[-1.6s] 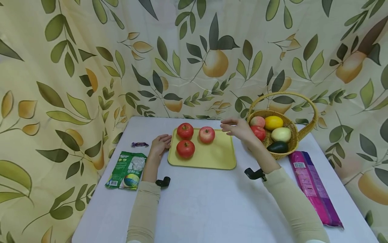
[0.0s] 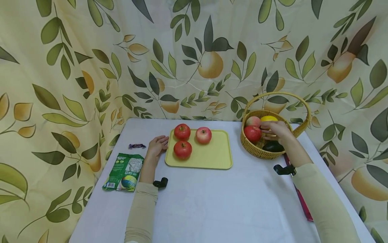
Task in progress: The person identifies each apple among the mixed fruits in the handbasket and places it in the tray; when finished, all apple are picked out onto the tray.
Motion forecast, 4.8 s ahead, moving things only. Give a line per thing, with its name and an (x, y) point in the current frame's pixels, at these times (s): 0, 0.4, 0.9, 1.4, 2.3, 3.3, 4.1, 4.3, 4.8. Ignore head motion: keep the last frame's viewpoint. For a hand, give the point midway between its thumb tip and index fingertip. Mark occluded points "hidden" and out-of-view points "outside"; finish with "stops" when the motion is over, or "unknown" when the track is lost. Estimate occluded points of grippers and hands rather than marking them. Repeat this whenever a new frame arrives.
red apple: (252, 134) (252, 134) (252, 134) (253, 133) (254, 126) (254, 121) (253, 123) (251, 121) (246, 119)
right hand: (266, 123) (266, 125) (263, 129) (263, 129) (265, 122) (266, 114) (262, 118) (261, 116) (257, 114)

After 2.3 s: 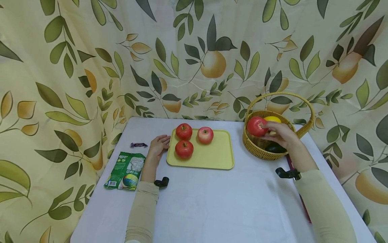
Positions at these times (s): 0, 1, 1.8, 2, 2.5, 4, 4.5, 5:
red apple: (257, 127) (256, 121) (256, 123) (253, 122) (249, 120) (223, 131) (216, 138) (210, 143)
right hand: (268, 123) (269, 115) (265, 118) (264, 116) (260, 114) (231, 127) (224, 133) (218, 139)

